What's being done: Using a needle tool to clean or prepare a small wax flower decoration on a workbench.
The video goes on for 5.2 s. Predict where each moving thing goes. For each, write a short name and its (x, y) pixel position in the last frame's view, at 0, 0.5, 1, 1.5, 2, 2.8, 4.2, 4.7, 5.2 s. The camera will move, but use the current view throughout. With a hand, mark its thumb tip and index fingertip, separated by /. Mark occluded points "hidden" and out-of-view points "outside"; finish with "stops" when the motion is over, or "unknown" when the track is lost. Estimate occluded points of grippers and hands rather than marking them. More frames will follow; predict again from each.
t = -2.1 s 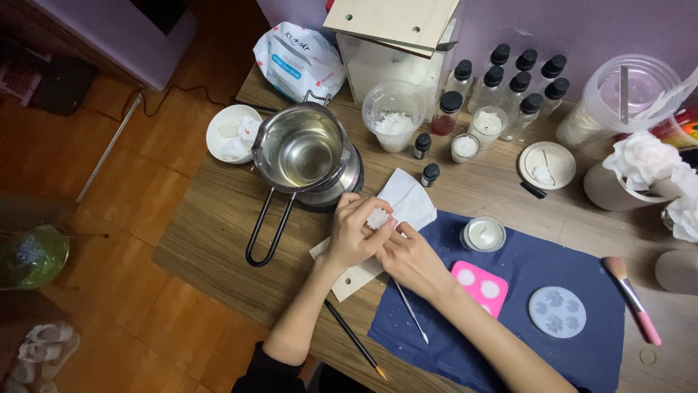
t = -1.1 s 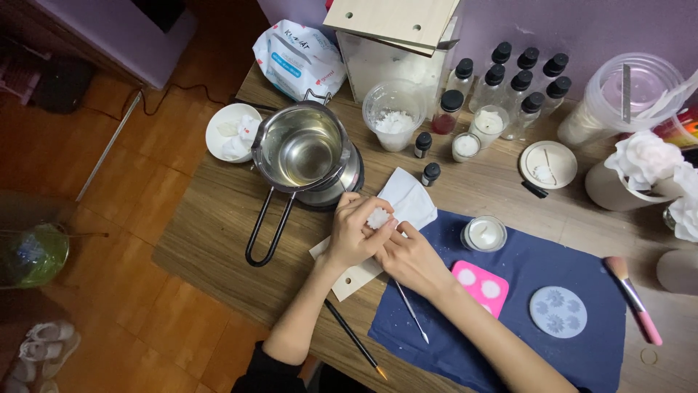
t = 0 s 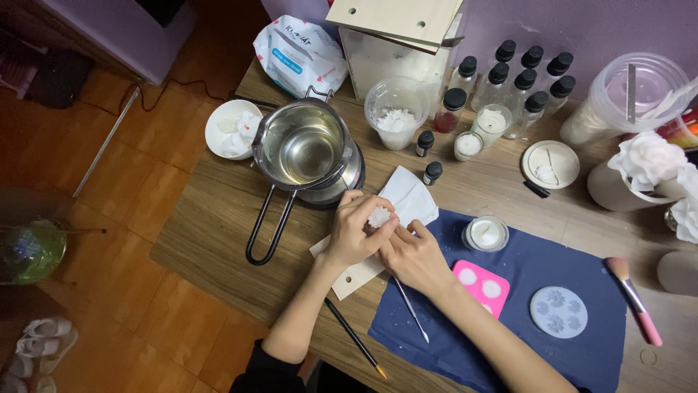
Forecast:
small white wax flower: (378, 217) (358, 228) (363, 236) (363, 236) (363, 237) (362, 239) (368, 259) (378, 263) (373, 215)
metal needle tool with flat end: hidden (381, 206) (441, 285) (425, 301) (418, 301) (415, 308) (370, 201) (364, 208) (358, 194)
left hand: (398, 220)/(392, 214) (382, 218)/(373, 205) (387, 229)/(371, 212) (388, 226)/(371, 209) (387, 226)/(370, 209) (388, 228)/(368, 208) (386, 243)/(389, 236) (395, 247)/(400, 241) (388, 211)/(387, 191)
right hand: (386, 243)/(387, 222) (398, 226)/(394, 200) (448, 300)/(438, 299) (431, 320)/(422, 309) (421, 324)/(416, 309) (420, 326)/(412, 315) (382, 231)/(372, 209) (376, 249)/(363, 217) (385, 246)/(385, 244)

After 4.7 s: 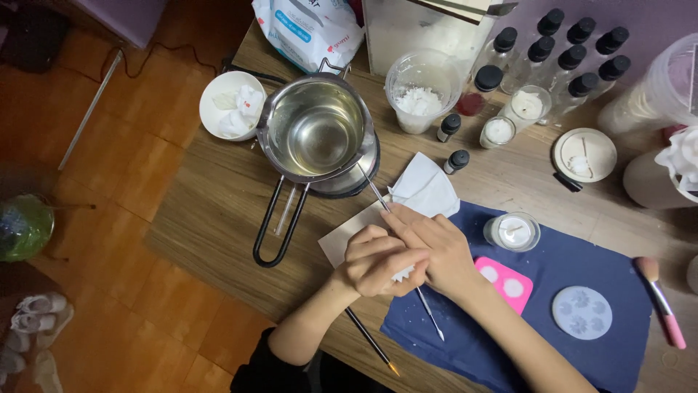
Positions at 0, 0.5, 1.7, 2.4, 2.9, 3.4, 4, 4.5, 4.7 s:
small white wax flower: (404, 272) (395, 213) (400, 210) (396, 204) (399, 205) (399, 204) (392, 197) stops
metal needle tool with flat end: (386, 206) (374, 186) hidden (377, 178) (378, 179) (375, 175) stops
left hand: (422, 253)/(430, 247) (412, 209)/(412, 186) (418, 205)/(416, 180) (415, 199)/(414, 175) (416, 201)/(417, 177) (416, 200)/(419, 177) (410, 192)/(410, 171) stops
right hand: (401, 254)/(384, 215) (403, 244)/(402, 241) (409, 235)/(404, 227) (405, 238)/(399, 222) (407, 239)/(401, 227) (404, 239)/(401, 229) (399, 250)/(396, 229) (412, 244)/(401, 236) (412, 243)/(401, 232)

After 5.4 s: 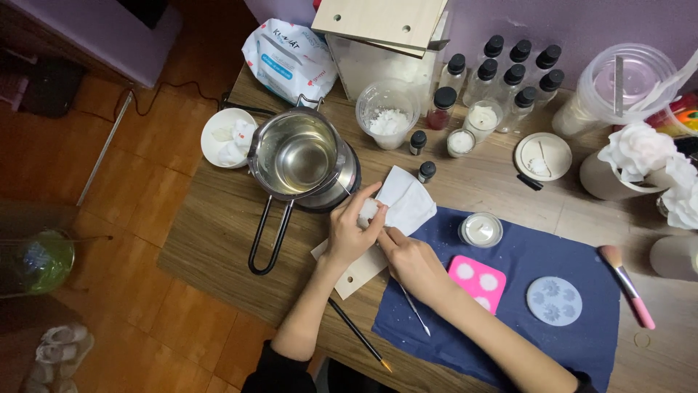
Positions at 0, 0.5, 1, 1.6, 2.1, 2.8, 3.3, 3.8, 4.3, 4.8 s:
small white wax flower: (369, 209) (370, 209) (370, 209) (370, 209) (369, 210) (371, 224) stops
metal needle tool with flat end: (348, 192) (348, 193) (349, 193) (348, 193) (346, 193) (437, 228) (440, 245) (448, 246) stops
left hand: (385, 206)/(381, 184) (387, 206)/(382, 184) (388, 206)/(383, 183) (387, 207)/(383, 184) (386, 207)/(382, 185) (377, 230)/(382, 209) (369, 225)/(368, 206) (372, 230)/(375, 204) (381, 233)/(376, 207) (382, 233)/(376, 208)
right hand: (392, 247)/(382, 244) (393, 246)/(383, 244) (394, 246)/(386, 248) (394, 246)/(386, 247) (395, 246)/(386, 246) (437, 242)/(424, 213) (422, 247)/(417, 236) (415, 240)/(404, 229) stops

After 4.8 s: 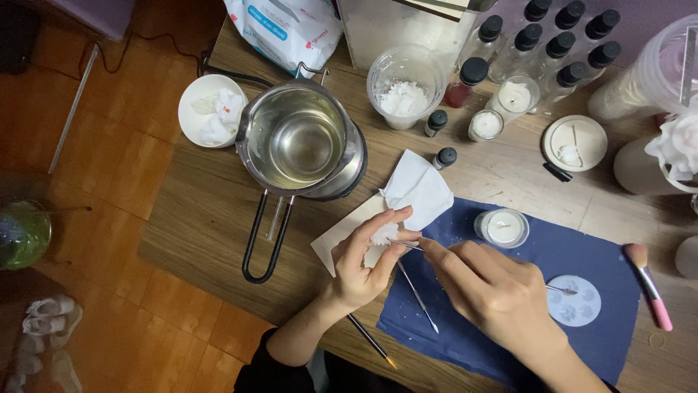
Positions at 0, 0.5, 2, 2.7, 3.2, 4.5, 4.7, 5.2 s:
metal needle tool with flat end: (482, 265) (481, 265) (481, 266) (481, 267) (478, 267) (461, 266) stops

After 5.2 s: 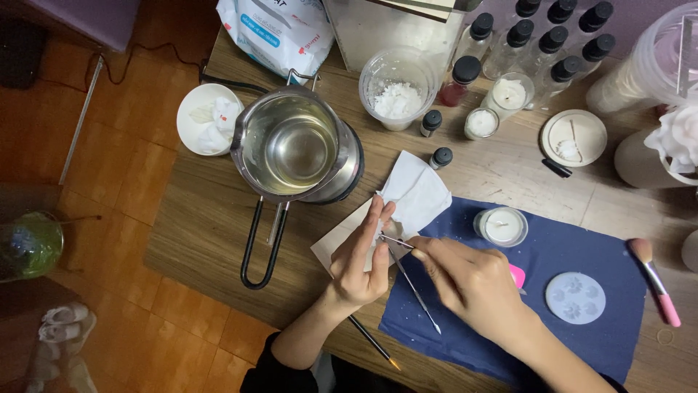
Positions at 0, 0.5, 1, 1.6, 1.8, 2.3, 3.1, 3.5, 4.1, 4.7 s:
small white wax flower: (377, 230) (380, 232) (368, 222) (394, 233) (393, 239) (381, 235) (390, 258) (387, 267) hidden hidden
metal needle tool with flat end: (452, 263) (449, 261) (479, 274) (484, 240) (490, 245) (502, 248) (516, 243) (511, 250) (482, 261) (384, 246)
white tissue wipe: (416, 190) (416, 190) (416, 190) (416, 190) (416, 190) (411, 201) (439, 240) (440, 274) (404, 247) (441, 205)
left hand: (383, 242)/(371, 216) (377, 244)/(373, 217) (367, 234)/(368, 200) (413, 242)/(397, 226) (412, 241)/(394, 233) (400, 236)/(405, 229) (411, 248)/(407, 256) (409, 271)/(404, 274) (376, 236)/(378, 239) (395, 225)/(398, 225)
right hand: (423, 257)/(414, 246) (422, 256)/(413, 252) (434, 260)/(415, 264) (459, 232)/(454, 239) (457, 235)/(451, 242) (454, 237)/(450, 243) (471, 253)/(459, 252) (465, 267)/(451, 268) (437, 262)/(426, 259) (400, 267)/(393, 262)

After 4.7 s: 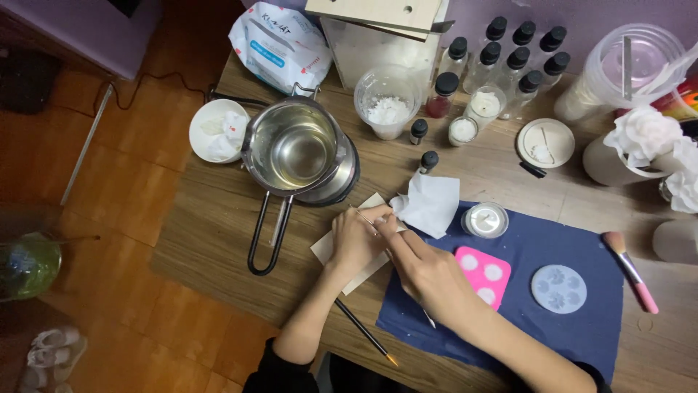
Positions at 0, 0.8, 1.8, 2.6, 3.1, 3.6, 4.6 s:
small white wax flower: hidden hidden (382, 251) (399, 235) (406, 237) stops
metal needle tool with flat end: (380, 233) (360, 193) (360, 190) (358, 193) (356, 193) stops
left hand: (390, 221)/(393, 221) (367, 224)/(361, 226) (385, 274)/(404, 243) (408, 234)/(406, 217) (418, 236)/(417, 216) stops
right hand: (394, 250)/(388, 247) (372, 213)/(368, 204) (381, 217)/(366, 188) (373, 225)/(353, 194) (376, 226)/(357, 195) (406, 222)/(392, 196) (409, 230)/(396, 203)

